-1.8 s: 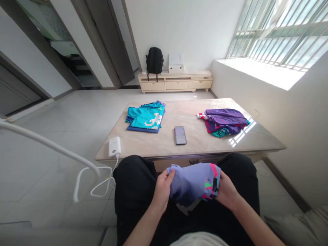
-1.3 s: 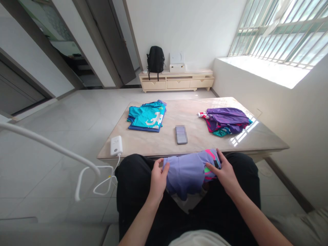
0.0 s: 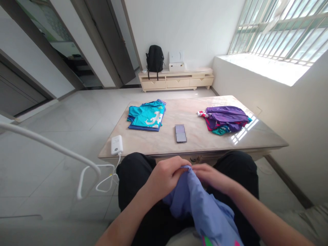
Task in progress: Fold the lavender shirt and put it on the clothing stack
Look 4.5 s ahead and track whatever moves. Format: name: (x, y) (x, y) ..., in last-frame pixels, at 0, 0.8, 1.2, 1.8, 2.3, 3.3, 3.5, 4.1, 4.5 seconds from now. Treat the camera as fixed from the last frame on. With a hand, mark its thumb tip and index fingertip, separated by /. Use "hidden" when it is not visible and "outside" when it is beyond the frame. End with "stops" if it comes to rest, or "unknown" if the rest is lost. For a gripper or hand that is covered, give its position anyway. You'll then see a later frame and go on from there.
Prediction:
lavender shirt with pink and green print: (200, 205) (188, 177) (178, 188) (184, 177) (186, 152) (202, 133) (213, 110) (222, 113) (222, 113)
left hand: (185, 168)/(191, 169) (191, 171)/(197, 167) (188, 166)/(195, 159) (175, 149)/(178, 149) (180, 141)/(180, 141) (166, 133)/(166, 133) (165, 134)/(166, 135) (163, 132)/(162, 130) (157, 129)/(154, 125)
right hand: (198, 183)/(197, 180) (189, 185)/(185, 165) (193, 167)/(184, 157) (195, 153)/(186, 150) (196, 134)/(189, 132) (199, 111)/(199, 113) (227, 90)/(227, 95) (198, 141)/(194, 143) (190, 158)/(189, 160)

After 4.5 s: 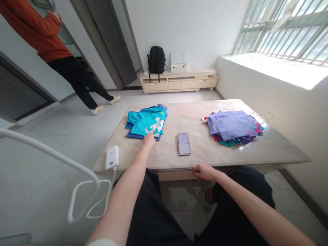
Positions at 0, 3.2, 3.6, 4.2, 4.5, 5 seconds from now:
turquoise shirt with white print: (147, 122) (184, 187) (184, 186) (187, 187) (187, 186) (194, 205)
left hand: (157, 137)/(154, 133) (177, 161)/(176, 163) (179, 168)/(178, 171) (176, 166)/(175, 160) (179, 171)/(175, 166) (200, 220)/(199, 212)
right hand: (195, 174)/(193, 176) (180, 160)/(174, 166) (182, 159)/(176, 168) (182, 171)/(178, 173) (182, 176)/(180, 179) (187, 196)/(189, 197)

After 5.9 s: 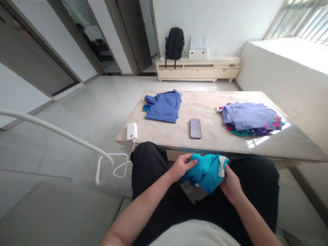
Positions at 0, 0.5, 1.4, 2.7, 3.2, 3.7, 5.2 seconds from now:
turquoise shirt with white print: (205, 172) (194, 162) (214, 158) (188, 199) (208, 204) (213, 169) (206, 164)
left hand: (198, 161)/(200, 160) (200, 165)/(200, 157) (169, 143)/(168, 140) unknown
right hand: (222, 160)/(214, 161) (197, 172)/(199, 163) (268, 152)/(270, 155) (214, 187)/(207, 189) (229, 186)/(223, 185) (270, 158)/(261, 159) (280, 162)/(279, 158)

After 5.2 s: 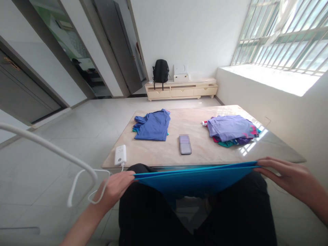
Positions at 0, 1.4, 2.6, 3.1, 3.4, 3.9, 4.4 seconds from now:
turquoise shirt with white print: (195, 182) (196, 192) (190, 185) (193, 192) (193, 203) stops
left hand: (133, 180)/(136, 179) (145, 178)/(159, 181) (149, 172)/(155, 168) (192, 193)/(193, 192) (194, 192)/(195, 188) (196, 198)/(198, 192) (194, 200)/(195, 187)
right hand: (259, 169)/(258, 166) (246, 172)/(239, 173) (236, 167)/(244, 171) (205, 191)/(205, 193) (196, 197)/(197, 198) (194, 200)/(193, 199) (194, 197)/(193, 197)

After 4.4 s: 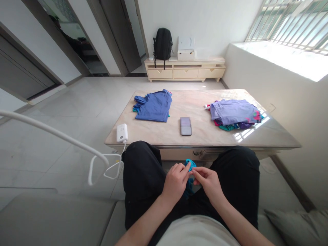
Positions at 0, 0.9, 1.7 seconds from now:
left hand: (191, 173)/(192, 163) (189, 168)/(193, 171) (185, 162)/(189, 166)
right hand: (192, 171)/(190, 171) (193, 175)/(188, 164) (192, 175)/(192, 171)

